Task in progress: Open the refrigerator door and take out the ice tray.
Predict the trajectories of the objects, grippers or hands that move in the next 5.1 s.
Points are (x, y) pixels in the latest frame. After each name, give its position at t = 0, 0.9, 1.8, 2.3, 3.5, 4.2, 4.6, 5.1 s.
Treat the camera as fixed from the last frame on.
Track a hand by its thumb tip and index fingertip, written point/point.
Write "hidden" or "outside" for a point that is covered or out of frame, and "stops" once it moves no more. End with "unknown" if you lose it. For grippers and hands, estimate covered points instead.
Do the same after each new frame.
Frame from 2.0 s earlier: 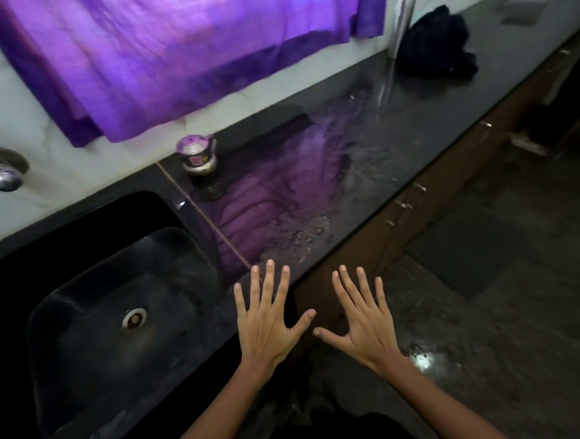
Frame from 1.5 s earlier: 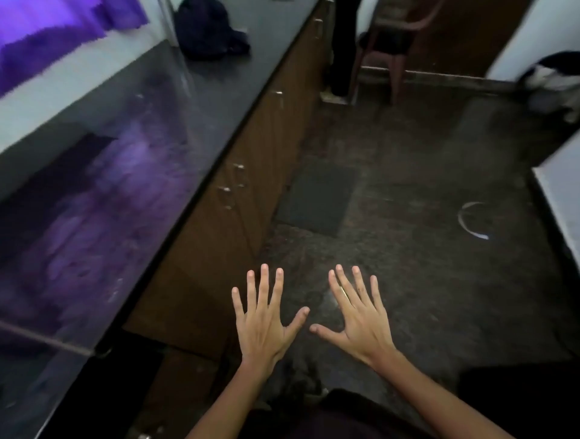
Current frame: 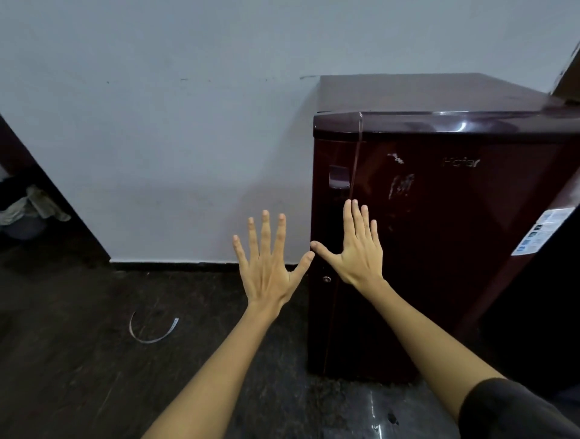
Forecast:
maroon refrigerator door: (426, 235) (423, 248) (434, 253) (464, 306) outside outside outside outside
left hand: (307, 248)/(276, 212) (296, 238)/(263, 203) (287, 261)/(248, 224) (351, 353)/(297, 302) outside outside outside outside
right hand: (312, 242)/(350, 201) (325, 225)/(345, 206) (329, 237)/(348, 217) (400, 336)/(412, 305) outside outside outside outside

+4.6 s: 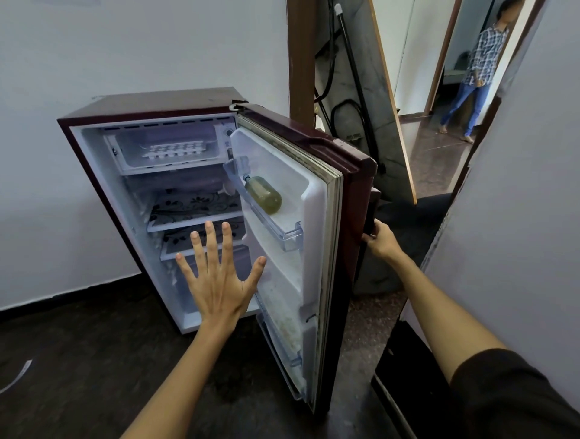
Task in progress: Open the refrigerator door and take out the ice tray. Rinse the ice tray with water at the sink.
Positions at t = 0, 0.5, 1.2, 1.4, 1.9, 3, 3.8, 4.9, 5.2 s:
maroon refrigerator door: (295, 253) (302, 234) stops
white ice tray: (175, 149) (175, 149) (175, 149) (175, 149) (175, 149) (172, 150) (166, 155) (179, 280) (193, 336)
left hand: (261, 254)/(221, 222) (241, 282)/(203, 253) (162, 267)/(132, 253) (149, 241)/(123, 226) (139, 204)/(115, 192) (167, 154)/(141, 148) (145, 166)/(133, 159) (142, 270)/(160, 257) (172, 302)/(186, 294)
right hand: (360, 236)/(359, 225) (352, 328)/(363, 315) (212, 279)/(223, 268) (191, 247)/(204, 238) (171, 201)/(184, 195) (191, 144)/(204, 145) (186, 159)/(201, 154) (168, 308)/(205, 302) (167, 387)/(213, 406)

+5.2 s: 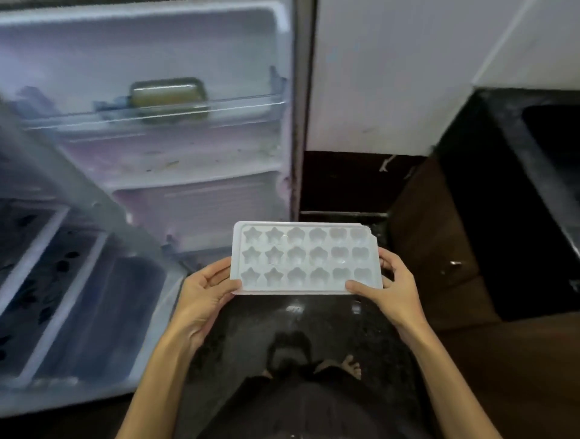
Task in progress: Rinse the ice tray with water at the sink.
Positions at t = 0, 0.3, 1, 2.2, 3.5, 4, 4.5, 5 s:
white ice tray: (305, 258) (410, 252) outside outside outside outside outside outside
left hand: (247, 279)/(247, 259) (340, 245)/(342, 231) (528, 221)/(539, 214) outside outside outside outside outside
right hand: (352, 284)/(377, 247) (448, 289)/(483, 262) outside outside outside outside outside outside

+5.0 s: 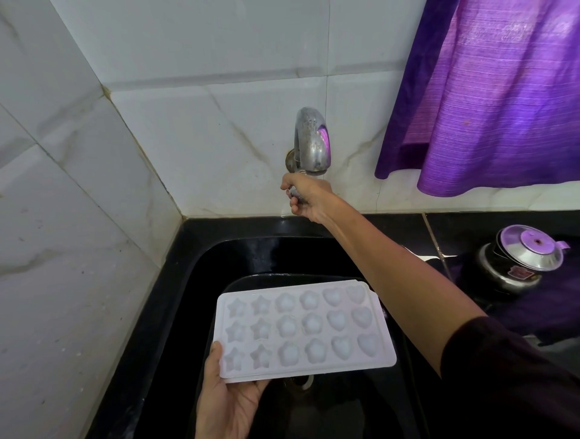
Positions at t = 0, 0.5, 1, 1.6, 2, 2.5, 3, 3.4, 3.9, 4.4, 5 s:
white ice tray: (303, 329) (298, 330) (292, 332) (291, 334) (292, 334) (289, 334) (289, 334) (283, 330) (271, 300) (285, 280) (293, 279)
left hand: (222, 334)/(251, 315) (220, 337)/(249, 315) (216, 340)/(245, 322) (202, 344)/(242, 322) (211, 339)/(248, 317) (199, 337)/(237, 320) (191, 337)/(230, 319) (204, 344)/(236, 328) (195, 311)/(222, 289) (201, 292)/(233, 273) (213, 288)/(244, 273)
right hand: (281, 191)/(285, 189) (282, 191)/(286, 189) (281, 192)/(285, 190) (281, 191)/(284, 190) (281, 191)/(283, 188) (282, 191)/(284, 189) (282, 190)/(283, 187) (281, 191)/(284, 187) (302, 185)/(280, 211) (293, 308)/(304, 255) (291, 316)/(293, 266)

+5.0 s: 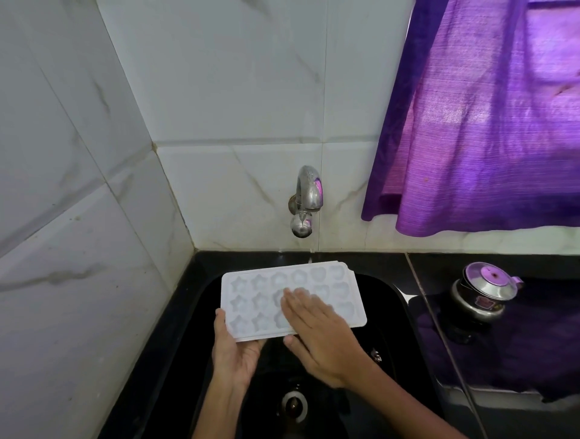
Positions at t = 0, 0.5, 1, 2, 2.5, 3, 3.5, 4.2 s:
white ice tray: (292, 300) (300, 304) (316, 300) (329, 308) (306, 305) (289, 303) (291, 334) (306, 392)
left hand: (224, 305)/(250, 294) (232, 306)/(259, 298) (246, 299)/(272, 294) (253, 302)/(281, 297) (235, 305)/(262, 296) (217, 313)/(243, 299) (215, 326)/(239, 321) (232, 346)/(251, 367)
right hand: (290, 326)/(292, 288) (289, 338)/(280, 300) (287, 339)/(271, 303) (270, 313)/(268, 275) (294, 313)/(292, 274) (320, 345)/(310, 310) (349, 332)/(335, 326) (345, 353)/(340, 360)

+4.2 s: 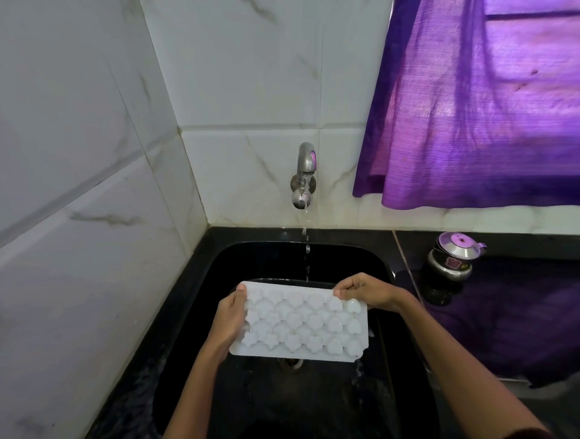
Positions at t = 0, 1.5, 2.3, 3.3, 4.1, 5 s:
white ice tray: (301, 321) (286, 250) (319, 261) (318, 249) (300, 258) (303, 298)
left hand: (243, 283)/(257, 302) (237, 230)/(249, 245) (266, 235)/(278, 249) (268, 229)/(283, 237) (237, 238)/(258, 247) (241, 312)/(237, 286)
right hand: (333, 293)/(329, 301) (313, 249)/(320, 227) (275, 254)/(276, 230) (300, 258)/(299, 238) (355, 240)/(344, 237) (358, 290)/(354, 275)

